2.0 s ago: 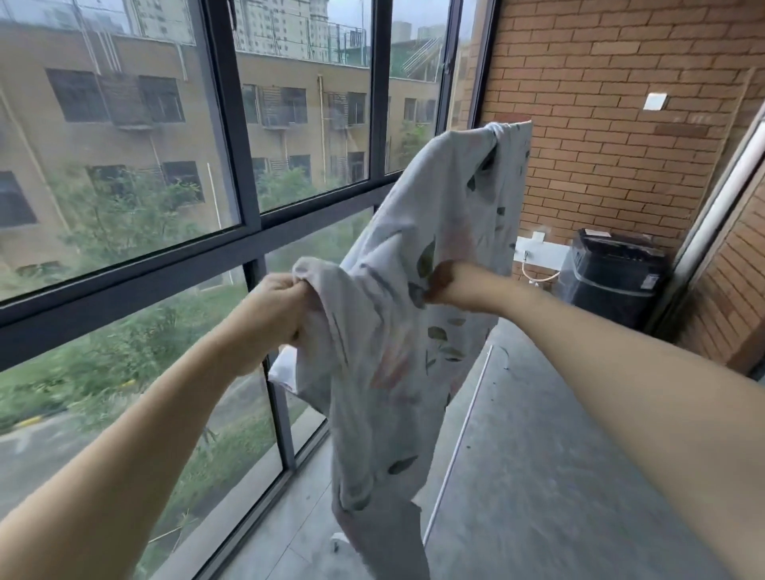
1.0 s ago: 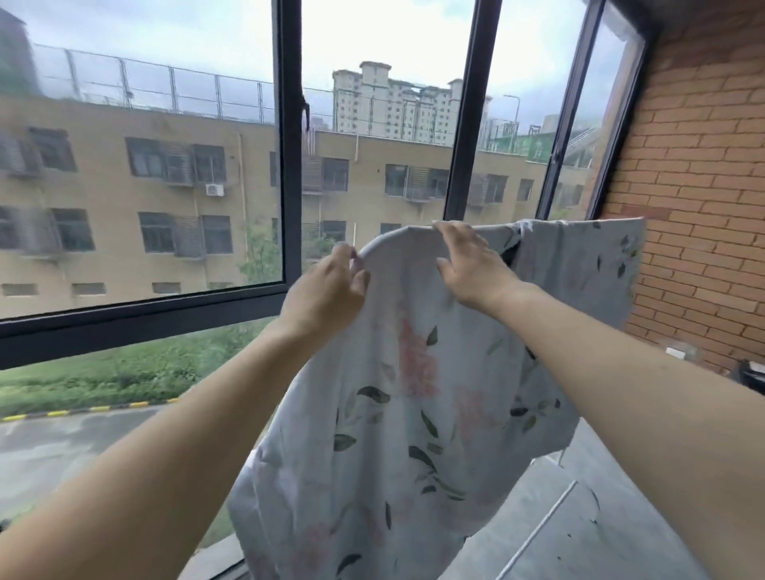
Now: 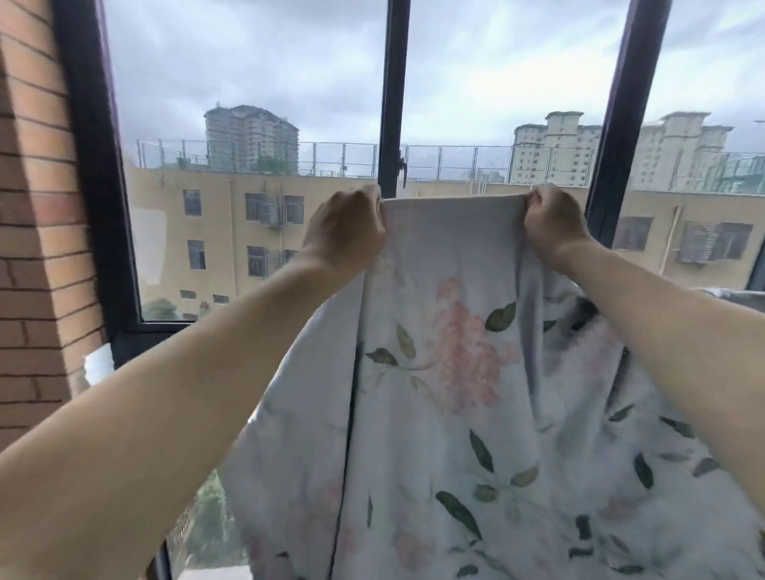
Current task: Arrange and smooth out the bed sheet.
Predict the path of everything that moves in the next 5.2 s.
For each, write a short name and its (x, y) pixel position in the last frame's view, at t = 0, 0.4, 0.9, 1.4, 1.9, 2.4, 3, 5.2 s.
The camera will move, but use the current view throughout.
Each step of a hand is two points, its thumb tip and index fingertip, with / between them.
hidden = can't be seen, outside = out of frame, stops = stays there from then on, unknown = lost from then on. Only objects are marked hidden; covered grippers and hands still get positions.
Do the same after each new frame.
floral bed sheet: (490, 401) (532, 414) (442, 448) (386, 456) (390, 461) (331, 441) (359, 447) (391, 434)
left hand: (366, 199)/(371, 213) (449, 279)/(435, 294) (292, 385)/(296, 403) (148, 375)/(147, 382) (253, 345)/(280, 348) (183, 283)/(191, 282) (257, 427)/(261, 411) (290, 491)/(293, 504)
right hand: (535, 194)/(524, 207) (563, 263)/(555, 255) (321, 273)/(346, 289) (340, 283)/(361, 308) (342, 290)/(363, 312) (347, 274)/(375, 288) (356, 281)/(376, 275) unknown

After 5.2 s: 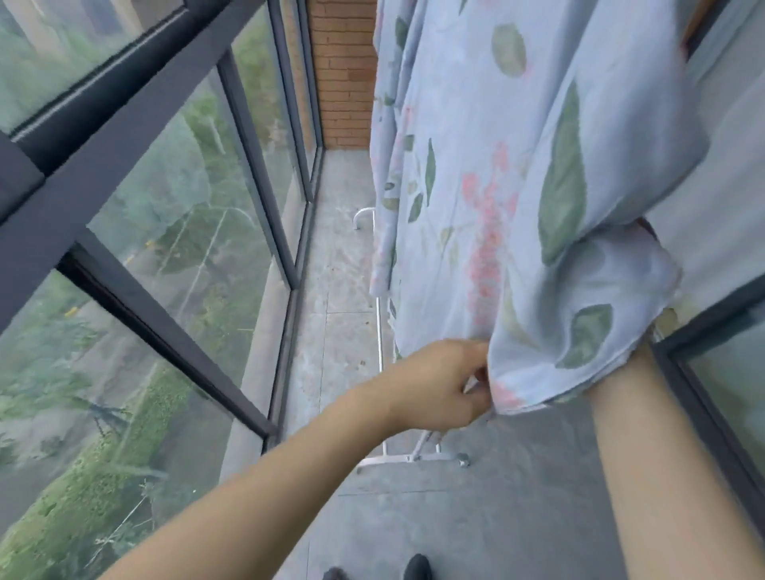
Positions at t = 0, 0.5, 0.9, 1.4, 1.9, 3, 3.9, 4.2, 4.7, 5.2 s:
floral bed sheet: (502, 191) (521, 207) (527, 194) (483, 164) (469, 131) (442, 21) (441, 16) outside outside outside
left hand: (481, 384)/(497, 378) (474, 397)/(465, 362) (466, 362)/(454, 360) (445, 385)/(426, 382) (443, 355)/(444, 366) outside outside outside outside outside

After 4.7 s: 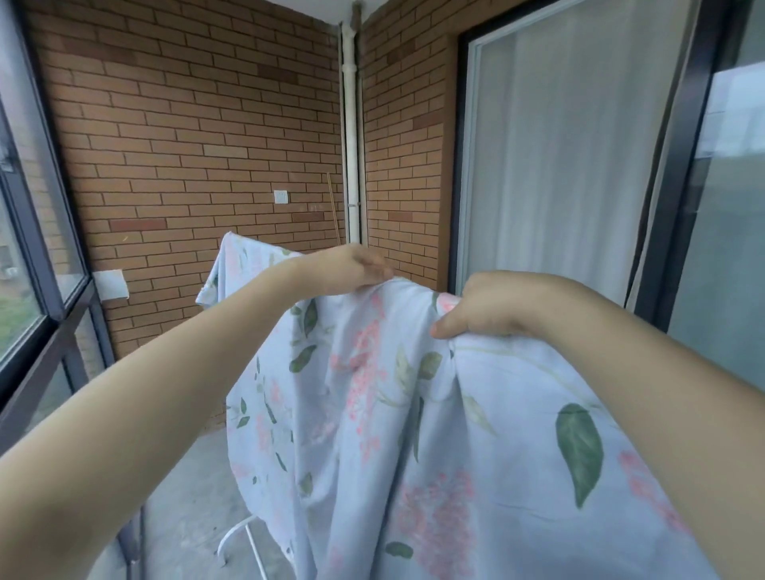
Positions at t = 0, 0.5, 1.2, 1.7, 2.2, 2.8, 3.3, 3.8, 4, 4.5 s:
floral bed sheet: (394, 425) (396, 422) (404, 433) (374, 401) (326, 358) (328, 356) (326, 357) (336, 357) (334, 361) (342, 362)
left hand: (392, 274)/(394, 287) (333, 238)/(340, 241) (378, 262)/(378, 292) (354, 238)/(362, 258) (309, 259)/(326, 261) (279, 233)/(295, 223) (309, 261)/(318, 259) (294, 245)/(304, 244) (326, 257)/(336, 259) (320, 243)/(308, 262)
right hand: (430, 331)/(470, 328) (435, 335)/(451, 324) (423, 309)/(450, 323) (375, 301)/(406, 310) (344, 286)/(363, 289) (340, 284)/(369, 290) (330, 287)/(364, 283) (367, 287)/(373, 284) (354, 292)/(368, 289) (366, 286)/(368, 287)

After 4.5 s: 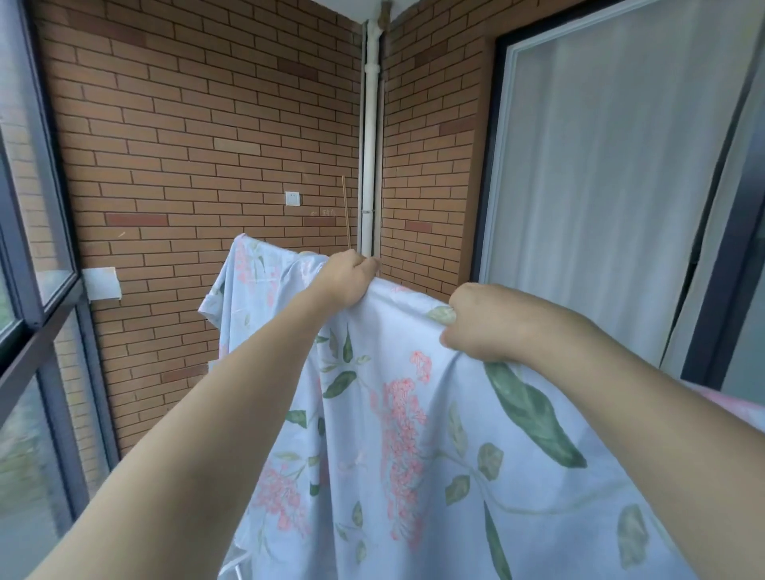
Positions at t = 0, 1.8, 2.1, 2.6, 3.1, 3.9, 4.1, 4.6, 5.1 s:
floral bed sheet: (412, 431) (343, 391) (338, 379) (315, 348) (316, 350) (304, 357) (303, 356) (340, 376) (364, 380)
left hand: (374, 259)/(360, 284) (310, 258)/(332, 261) (298, 248)/(316, 253) (293, 250)/(305, 253) (262, 231)/(266, 220) (309, 252)/(332, 250) (318, 258)/(317, 270) (344, 239)/(338, 262) (352, 230)/(352, 256)
right hand: (457, 329)/(467, 333) (374, 282)/(379, 297) (355, 277)/(366, 290) (331, 283)/(348, 282) (333, 288)/(352, 283) (342, 287)/(354, 284) (340, 291)/(353, 290) (375, 311)/(406, 309) (357, 305)/(400, 314)

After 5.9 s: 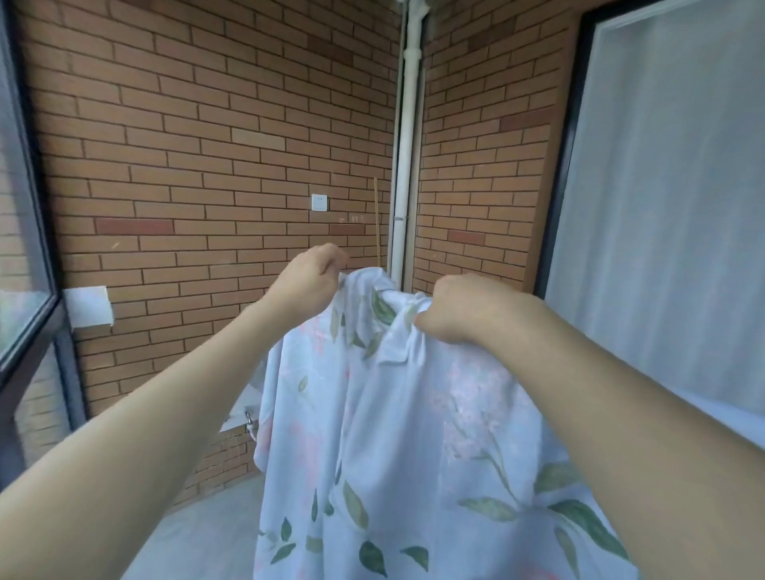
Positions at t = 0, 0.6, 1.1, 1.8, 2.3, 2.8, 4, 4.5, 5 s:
floral bed sheet: (424, 442) (390, 408) (406, 412) (426, 431) (442, 434) (429, 434) (306, 307) (306, 322) (299, 322)
left hand: (331, 260)/(346, 261) (335, 274)/(335, 276) (295, 259)/(299, 255) (365, 283)/(373, 285) (420, 281)/(411, 301) (394, 266)/(369, 294) unknown
right hand: (420, 307)/(437, 322) (400, 310)/(427, 324) (386, 316)/(430, 323) (444, 359)/(489, 344) (455, 354)/(497, 345) (448, 356)/(485, 346) (342, 243)/(344, 276) (353, 240)/(344, 273) (346, 245)/(331, 272)

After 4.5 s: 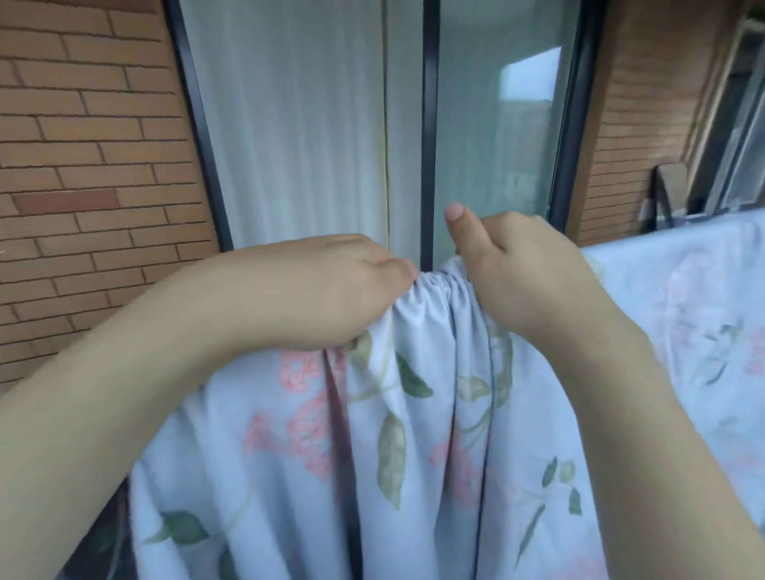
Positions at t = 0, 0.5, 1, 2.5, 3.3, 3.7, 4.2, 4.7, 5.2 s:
floral bed sheet: (442, 437) (415, 461) (335, 553) outside (173, 557) (242, 482) (205, 504) (288, 469) (368, 419)
left hand: (404, 255)/(383, 299) (408, 269)/(379, 314) (252, 311)/(194, 371) outside (302, 297)/(346, 283) (376, 337)/(406, 333) (410, 329)/(475, 264) (407, 282)/(457, 278) (521, 205)/(545, 205)
right hand: (455, 196)/(493, 270) (474, 209)/(488, 280) (452, 236)/(457, 281) outside (175, 387)/(116, 485) (166, 430)/(140, 505) outside (183, 299)/(274, 339) (279, 401)/(318, 435)

